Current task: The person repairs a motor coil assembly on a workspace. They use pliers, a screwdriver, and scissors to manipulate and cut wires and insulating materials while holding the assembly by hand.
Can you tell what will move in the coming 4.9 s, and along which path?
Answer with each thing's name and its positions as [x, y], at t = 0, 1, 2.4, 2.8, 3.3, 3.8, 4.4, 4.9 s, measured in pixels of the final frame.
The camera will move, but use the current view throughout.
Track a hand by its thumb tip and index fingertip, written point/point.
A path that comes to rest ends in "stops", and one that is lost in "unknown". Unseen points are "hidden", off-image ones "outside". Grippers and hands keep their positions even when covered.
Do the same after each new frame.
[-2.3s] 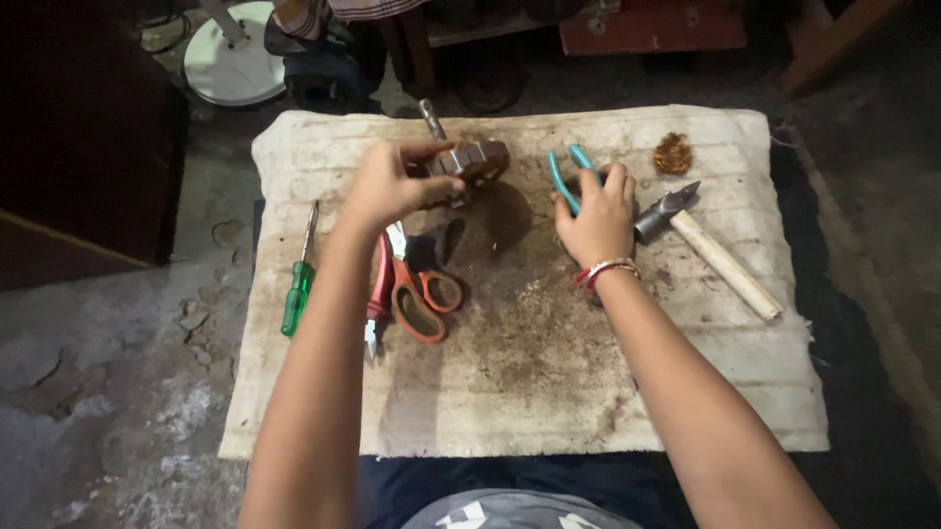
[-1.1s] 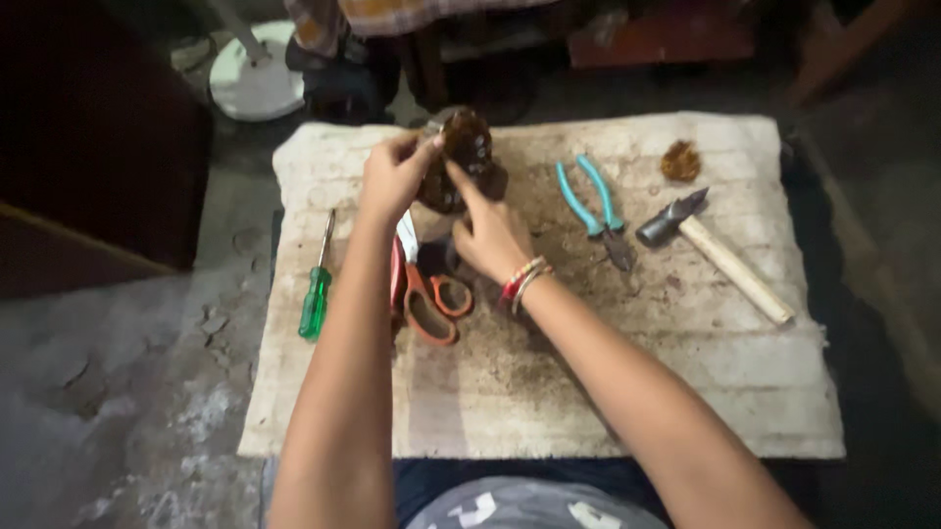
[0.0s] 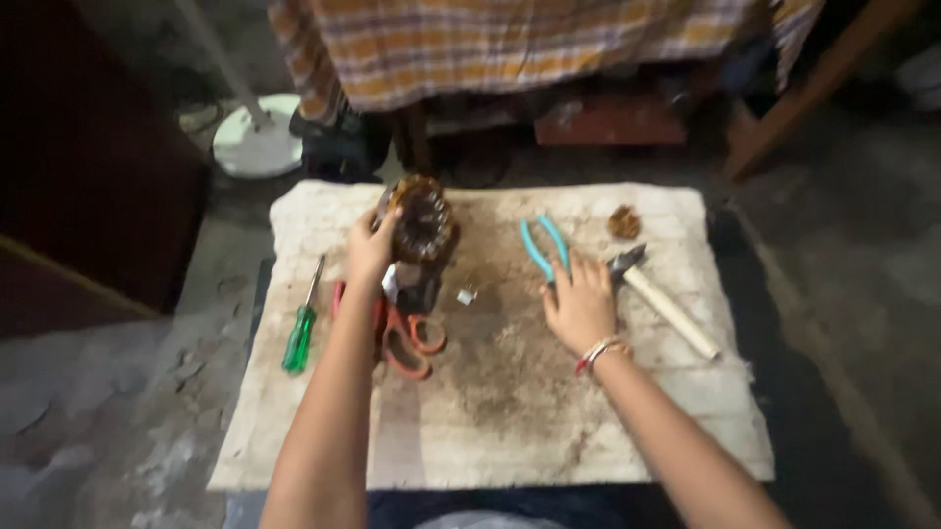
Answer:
round motor stator with copper coils: [418, 220] [501, 258] [514, 327] [496, 297] [478, 209] [482, 214] [482, 213] [477, 208]
teal-handled cutting pliers: [550, 256] [550, 256] [532, 239] [528, 240] [534, 226] [529, 159] [492, 148] [475, 160]
left hand: [397, 209]/[396, 206] [451, 229]/[468, 245] [513, 355]/[478, 312] [480, 291]/[473, 243] [468, 214]/[459, 164] [471, 218]/[454, 170] [469, 220]/[449, 174] [464, 219]/[445, 172]
right hand: [544, 291]/[557, 258] [553, 297]/[558, 254] [540, 263]/[569, 230] [530, 254]/[560, 234] [544, 257]/[560, 208] [533, 166]/[529, 142] [513, 129]/[498, 104] [515, 190]/[524, 107]

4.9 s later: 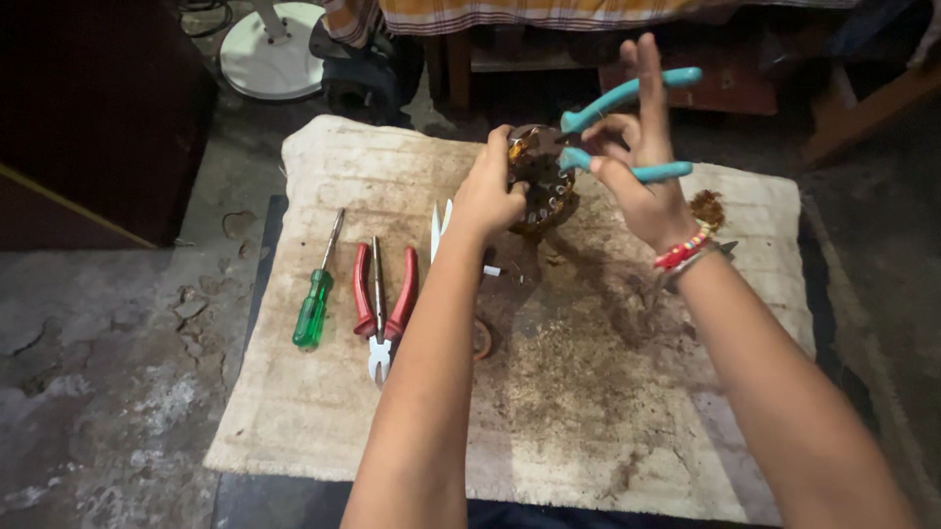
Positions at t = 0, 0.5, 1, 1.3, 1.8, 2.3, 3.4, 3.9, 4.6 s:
teal-handled cutting pliers: [606, 137] [595, 153] [596, 160] [585, 161] [576, 142] [586, 130] [559, 158] [566, 169] [552, 200]
right hand: [605, 167]/[653, 54] [594, 181]/[617, 85] [564, 165]/[592, 136] [546, 151]/[601, 115] [627, 114]/[614, 101] [672, 62]/[632, 92] [583, 177]/[583, 114] [592, 160]/[611, 155] [548, 227]/[544, 196]

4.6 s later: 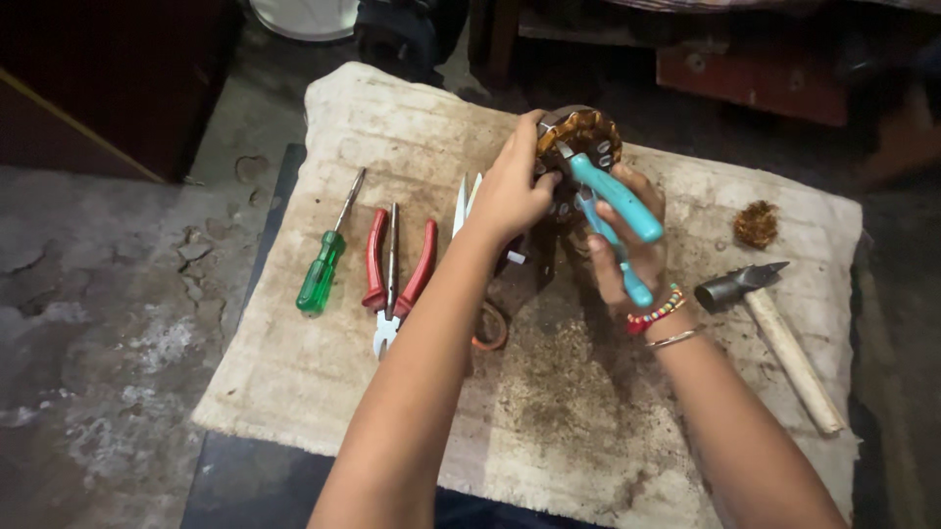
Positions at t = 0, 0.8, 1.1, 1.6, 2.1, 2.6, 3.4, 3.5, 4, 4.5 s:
round motor stator with copper coils: [576, 159] [584, 163] [584, 175] [585, 178] [581, 174] [582, 169] [576, 168] [577, 166] [571, 172] [568, 171]
teal-handled cutting pliers: [606, 207] [656, 134] [636, 125] [635, 105] [655, 185] [631, 209] [620, 201] [628, 195] [629, 184] [634, 169]
left hand: [554, 180]/[537, 112] [561, 183]/[559, 105] [560, 185]/[557, 109] [561, 192]/[570, 95] [562, 193]/[576, 104] [559, 186]/[574, 100] [557, 187]/[568, 103] [556, 186]/[568, 102] [555, 188]/[563, 107] [557, 192]/[560, 111]
right hand: [592, 235]/[597, 202] [657, 191]/[655, 105] [640, 190]/[646, 59] [648, 154]/[627, 31] [648, 217]/[659, 125] [618, 233]/[656, 149] [609, 227]/[617, 159] [613, 227]/[624, 151] [618, 183]/[606, 200] [605, 158]/[630, 126]

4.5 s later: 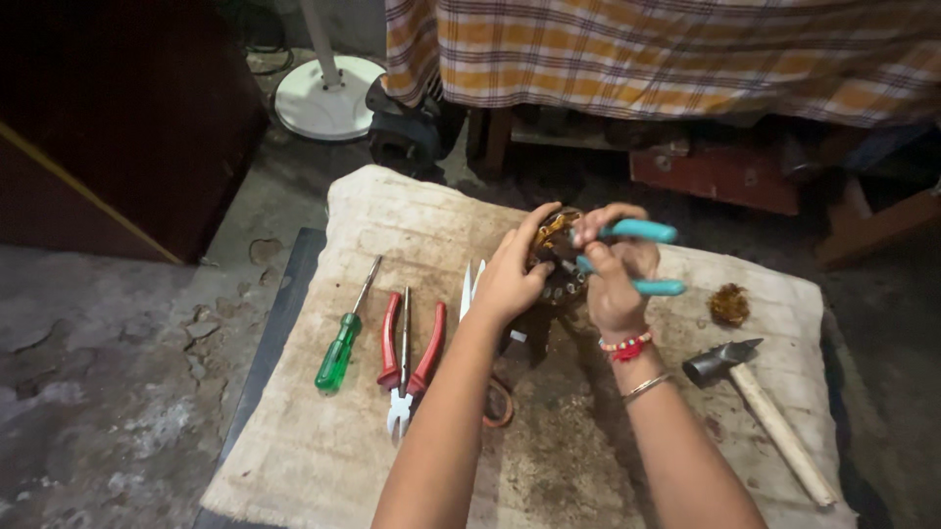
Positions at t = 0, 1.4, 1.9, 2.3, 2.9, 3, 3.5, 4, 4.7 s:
teal-handled cutting pliers: [616, 256] [627, 239] [624, 265] [617, 277] [598, 276] [602, 281] [588, 278] [587, 288] [584, 289]
right hand: [591, 247]/[609, 222] [742, 192]/[724, 204] [673, 242]/[707, 258] [653, 271]/[662, 275] [595, 308]/[614, 244] [596, 303]/[617, 247] [577, 307]/[598, 260] [580, 328]/[598, 286] [576, 320]/[589, 297]

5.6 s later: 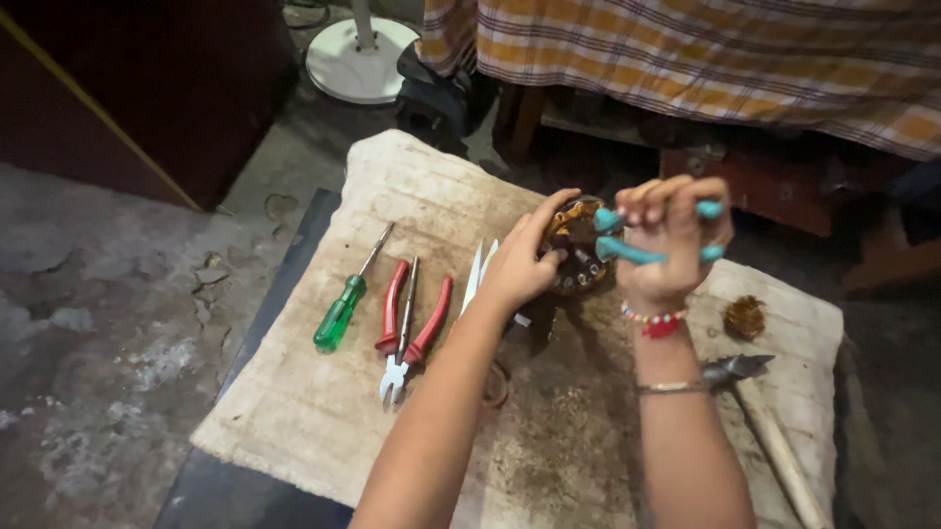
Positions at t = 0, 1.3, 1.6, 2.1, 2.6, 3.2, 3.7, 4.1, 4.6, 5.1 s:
teal-handled cutting pliers: [637, 235] [625, 278] [636, 310] [670, 291] [614, 292] [514, 354] [508, 350] [614, 299] [613, 271] [592, 291]
right hand: [691, 201]/[678, 206] [608, 292]/[628, 274] [621, 285]/[643, 276] [674, 257]/[655, 232] [650, 281]/[676, 186] [518, 382]/[514, 372] [514, 363]/[507, 343] [612, 323]/[630, 239] [593, 285]/[646, 219] [573, 288]/[593, 275]

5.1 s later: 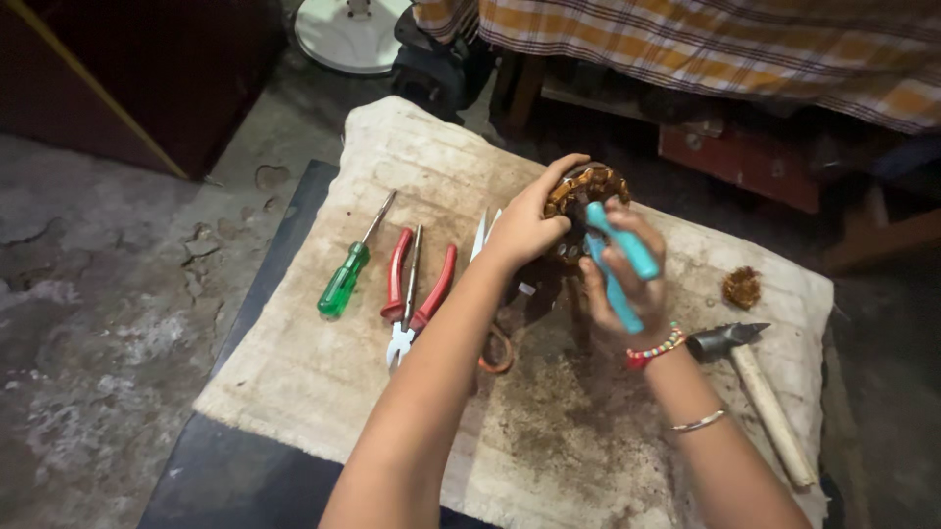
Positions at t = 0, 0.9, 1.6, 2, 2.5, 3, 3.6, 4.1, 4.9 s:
teal-handled cutting pliers: [612, 253] [654, 197] [684, 263] [645, 270] [645, 270] [645, 270] hidden hidden hidden
left hand: [562, 225]/[582, 154] [561, 227]/[578, 153] [557, 230]/[577, 156] [586, 219]/[579, 165] [582, 208]/[580, 162] [578, 205]/[579, 163] [562, 219]/[569, 166] [561, 227]/[565, 168] [555, 229]/[561, 163]
right hand: [586, 255]/[611, 239] [680, 165]/[674, 164] [650, 226]/[651, 229] [615, 228]/[636, 178] [585, 215]/[584, 176] [592, 206]/[589, 176] [586, 220]/[590, 177] [573, 205]/[585, 174] [568, 210]/[580, 172]

